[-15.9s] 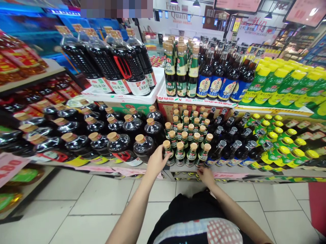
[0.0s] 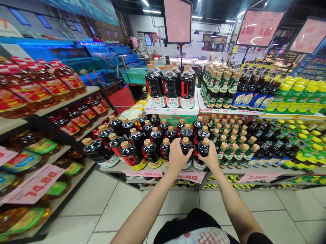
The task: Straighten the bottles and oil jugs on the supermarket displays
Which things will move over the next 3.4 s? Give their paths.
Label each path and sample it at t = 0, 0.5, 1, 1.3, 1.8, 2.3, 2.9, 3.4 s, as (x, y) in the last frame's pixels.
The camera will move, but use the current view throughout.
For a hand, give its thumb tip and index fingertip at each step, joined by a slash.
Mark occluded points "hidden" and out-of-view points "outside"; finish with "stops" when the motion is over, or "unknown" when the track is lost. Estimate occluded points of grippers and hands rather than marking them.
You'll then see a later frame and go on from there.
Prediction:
left hand: (191, 149)/(182, 141) (191, 142)/(186, 140) (193, 142)/(191, 141) (192, 143)/(191, 140) (192, 139)/(191, 138) (194, 140)/(192, 138) (198, 117)/(197, 115) (205, 117)/(201, 118)
right hand: (199, 153)/(208, 141) (202, 154)/(209, 140) (203, 153)/(208, 140) (203, 154)/(208, 140) (204, 153)/(209, 140) (204, 154)/(210, 139) (202, 127)/(208, 125) (201, 127)/(206, 127)

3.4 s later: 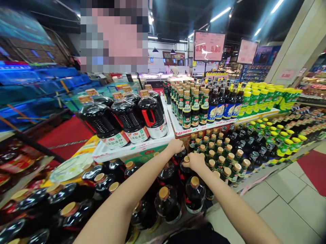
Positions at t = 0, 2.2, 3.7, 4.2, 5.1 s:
left hand: (183, 146)/(180, 147) (171, 151)/(167, 151) (140, 185)/(144, 178) outside outside

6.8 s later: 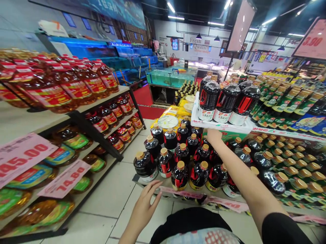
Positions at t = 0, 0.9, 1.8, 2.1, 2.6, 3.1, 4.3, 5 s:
yellow-label soy sauce bottle: (180, 176) (181, 177) (176, 177) (177, 176) (176, 177) (176, 175) (176, 175) (155, 164)
white-label soy sauce jug with red handle: (166, 163) (166, 163) (163, 163) (163, 162) (163, 161) (164, 156) (164, 163) (144, 155)
left hand: (160, 193)/(162, 183) (175, 185)/(173, 174) (165, 153)/(158, 152) (164, 153)/(158, 152) (166, 149)/(164, 148) (168, 140)/(165, 145) (169, 148)/(166, 153) (114, 159)/(118, 156)
right hand: (204, 137)/(207, 133) (176, 167)/(183, 165) (173, 164)/(176, 161) (174, 165)/(176, 160) (175, 166)/(176, 161) (175, 165)/(176, 161) (175, 164)/(173, 161) (158, 152)/(163, 144)

